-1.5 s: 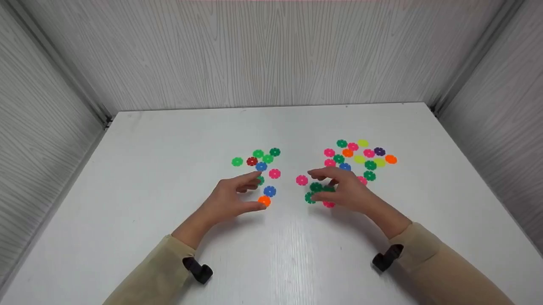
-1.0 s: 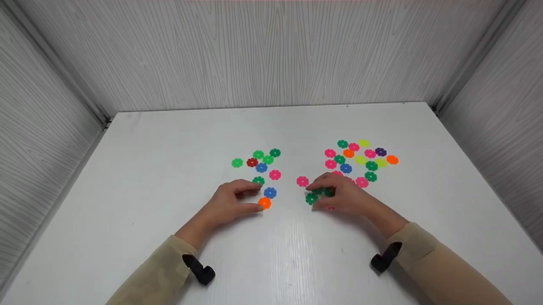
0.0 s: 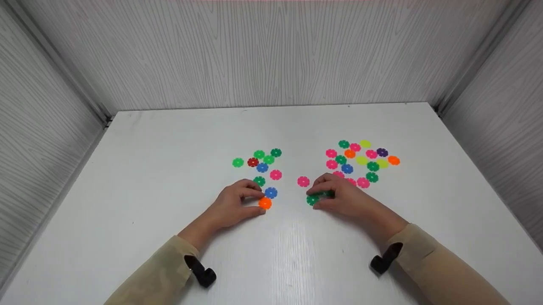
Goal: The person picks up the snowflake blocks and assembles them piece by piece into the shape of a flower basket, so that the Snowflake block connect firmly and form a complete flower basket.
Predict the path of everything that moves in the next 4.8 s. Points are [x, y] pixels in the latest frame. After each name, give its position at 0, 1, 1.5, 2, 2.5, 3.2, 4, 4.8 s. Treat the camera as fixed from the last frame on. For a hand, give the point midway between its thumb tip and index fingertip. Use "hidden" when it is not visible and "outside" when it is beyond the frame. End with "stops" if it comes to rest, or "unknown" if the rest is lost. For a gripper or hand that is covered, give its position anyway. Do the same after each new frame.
orange snowflake block: [266, 203] [269, 203] [282, 201] [284, 202] [286, 206] [286, 207] [272, 196] [273, 195]
dark green snowflake block: [312, 199] [312, 199] [300, 198] [297, 199] [297, 202] [296, 202] [280, 187] [280, 186]
left hand: [262, 200] [267, 194] [279, 196] [282, 197] [284, 202] [286, 202] [272, 191] [272, 192]
right hand: [306, 197] [307, 195] [296, 194] [295, 196] [294, 197] [293, 198] [300, 176] [295, 183]

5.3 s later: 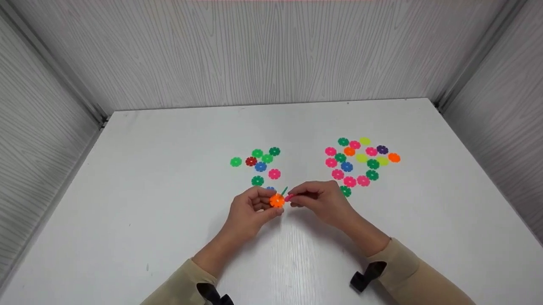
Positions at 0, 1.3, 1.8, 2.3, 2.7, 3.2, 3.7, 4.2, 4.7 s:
orange snowflake block: [277, 201] [280, 203] [250, 180] [242, 176] [257, 184] [274, 196] [274, 197] stops
dark green snowflake block: [284, 191] [285, 192] [254, 170] [244, 166] [259, 174] [277, 185] stops
pink snowflake block: [288, 197] [288, 199] [260, 174] [251, 169] [266, 178] [284, 191] stops
blue snowflake block: [271, 189] [271, 189] [271, 189] [270, 194] [284, 200] [286, 197] stops
left hand: [276, 197] [280, 197] [251, 175] [243, 171] [257, 179] [274, 192] [275, 193] stops
right hand: [286, 193] [287, 193] [277, 183] [265, 189] [279, 196] [283, 194] stops

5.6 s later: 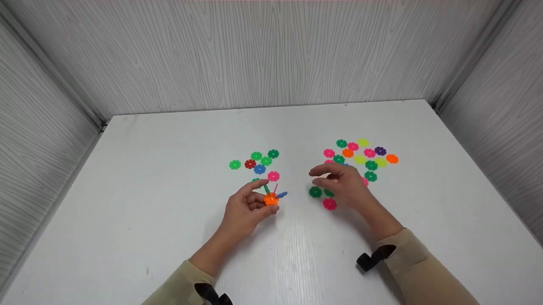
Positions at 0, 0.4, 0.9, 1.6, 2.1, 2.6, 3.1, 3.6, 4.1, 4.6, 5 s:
dark green snowflake block: [266, 190] [265, 189] [266, 189] [269, 196] stops
dark green snowflake block: [316, 192] [314, 192] [315, 193] [290, 194] [290, 196] [290, 200] [291, 193] stops
pink snowflake block: [330, 204] [330, 204] [330, 204] [330, 204] [330, 204] [330, 204] [330, 204] [330, 204] [326, 209] [328, 208] [308, 201]
left hand: [270, 190] [268, 188] [269, 189] [274, 197] [275, 199] [277, 202] [273, 198] stops
right hand: [306, 175] [309, 188] [307, 190] [286, 191] [286, 193] [286, 196] [299, 184] [324, 201] [320, 201] [320, 205] [303, 197]

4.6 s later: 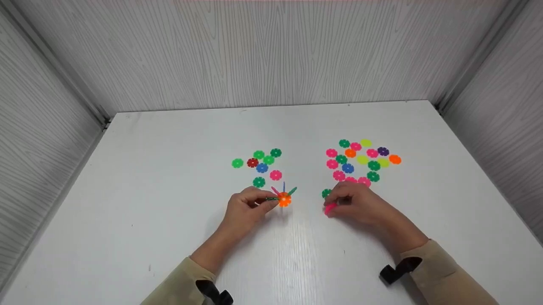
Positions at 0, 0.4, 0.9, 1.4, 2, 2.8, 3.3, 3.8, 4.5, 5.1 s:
orange snowflake block: [284, 199] [284, 200] [286, 200] [287, 203] [263, 180] [257, 179] [264, 181] [274, 188] [277, 189] [279, 192]
dark green snowflake block: [272, 199] [273, 199] [275, 199] [276, 203] [252, 182] [246, 180] [252, 182] [262, 189] [266, 191] [269, 194]
pink snowflake block: [276, 191] [275, 191] [276, 192] [275, 196] [251, 176] [245, 172] [251, 176] [262, 182] [265, 184] [267, 187]
blue snowflake block: [284, 186] [283, 187] [283, 189] [283, 192] [258, 171] [252, 170] [259, 171] [268, 177] [269, 179] [270, 182]
dark green snowflake block: [293, 191] [293, 190] [292, 191] [292, 193] [266, 171] [260, 169] [265, 171] [276, 177] [278, 178] [279, 180]
pink snowflake block: [330, 208] [310, 201] [297, 197] [296, 200] [273, 176] [267, 174] [273, 176] [283, 182] stops
pink snowflake block: [276, 175] [276, 175] [276, 175] [276, 175] [276, 175] [280, 180] [290, 191] stops
left hand: [275, 196] [276, 195] [277, 196] [280, 199] [256, 179] [249, 175] [255, 178] [266, 185] [269, 188] [272, 191]
right hand: [322, 205] [305, 196] [292, 193] [290, 196] [287, 179] [272, 177] [282, 188] stops

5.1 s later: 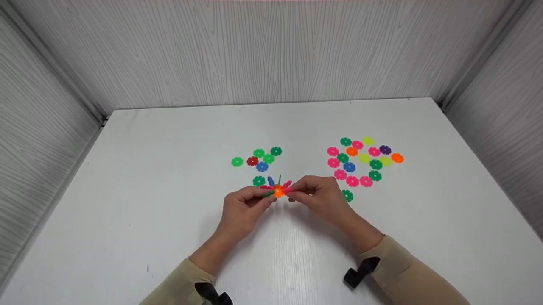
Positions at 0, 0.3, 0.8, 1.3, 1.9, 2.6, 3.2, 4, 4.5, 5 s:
orange snowflake block: [279, 191] [280, 192] [282, 193] [263, 179] [233, 160] [254, 173] [274, 185] [272, 190] [272, 189] [255, 177]
dark green snowflake block: [269, 194] [270, 195] [275, 201] [257, 185] [227, 167] [248, 180] [269, 194] [271, 201] [271, 201] [255, 189]
pink snowflake block: [267, 187] [268, 188] [270, 195] [251, 182] [220, 165] [242, 177] [262, 189] [265, 195] [265, 194] [248, 183]
blue snowflake block: [271, 181] [271, 182] [272, 186] [251, 174] [220, 158] [242, 170] [262, 181] [261, 188] [260, 189] [243, 178]
dark green snowflake block: [280, 180] [280, 180] [280, 182] [256, 169] [225, 151] [247, 165] [268, 176] [264, 179] [264, 179] [246, 170]
pink snowflake block: [287, 184] [287, 184] [288, 184] [266, 169] [234, 150] [256, 165] [275, 174] [271, 178] [271, 177] [254, 167]
pink snowflake block: [289, 191] [290, 191] [293, 191] [273, 175] [242, 154] [263, 168] [282, 178] [280, 181] [280, 181] [263, 168]
dark green snowflake block: [259, 181] [259, 181] hidden hidden [259, 182] [276, 196] [285, 188] [283, 190] [282, 189] [265, 176]
left hand: [272, 191] [273, 192] [272, 187] [253, 175] [223, 156] [245, 169] [266, 183] [266, 188] [265, 186] [250, 176]
right hand: [283, 189] [284, 189] [287, 187] [279, 174] [254, 177] [269, 191] [278, 182] [277, 185] [278, 184] [285, 152]

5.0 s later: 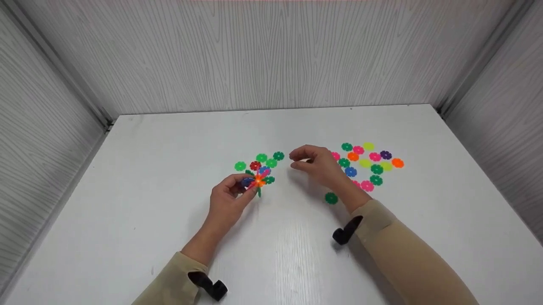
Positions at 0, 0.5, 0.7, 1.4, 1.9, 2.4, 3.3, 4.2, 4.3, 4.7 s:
orange snowflake block: [259, 180] [260, 181] [259, 181] [265, 184] [276, 188] [276, 187] [279, 192] [274, 199] [272, 201] [271, 204]
dark green snowflake block: [259, 192] [260, 192] [260, 192] [265, 196] [277, 200] [281, 197] [287, 200] [281, 209] [278, 211] [272, 216]
pink snowflake block: [252, 186] [253, 186] [252, 187] [258, 190] [269, 194] [271, 197] [278, 204] [271, 210] hidden hidden
blue snowflake block: [247, 182] [248, 182] [247, 182] [253, 185] [264, 189] [265, 191] [271, 195] [266, 207] hidden hidden
dark green snowflake block: [249, 174] [250, 174] [250, 174] [256, 176] [265, 180] [264, 182] [268, 189] hidden hidden hidden
pink snowflake block: [258, 171] [258, 172] [258, 171] [264, 175] [274, 178] [271, 178] [272, 183] [267, 190] [268, 190] [271, 192]
pink snowflake block: [266, 172] [266, 173] [266, 173] [273, 177] [282, 179] [279, 177] [280, 180] [275, 187] [276, 189] [279, 193]
dark green snowflake block: [269, 180] [270, 181] [270, 181] [276, 184] [286, 186] [285, 182] [288, 184] [283, 191] [283, 195] [283, 202]
dark green snowflake block: [278, 156] [278, 156] [280, 158] [293, 176] [292, 190] [291, 189] [290, 192] [287, 200] [284, 204] [282, 212]
left hand: [253, 179] [253, 179] [253, 180] [259, 183] [270, 188] [269, 188] [273, 193] [266, 186] stops
right hand: [287, 156] [274, 151] [274, 154] [285, 174] [282, 189] [283, 187] [282, 188] [309, 185] [323, 183] [330, 191]

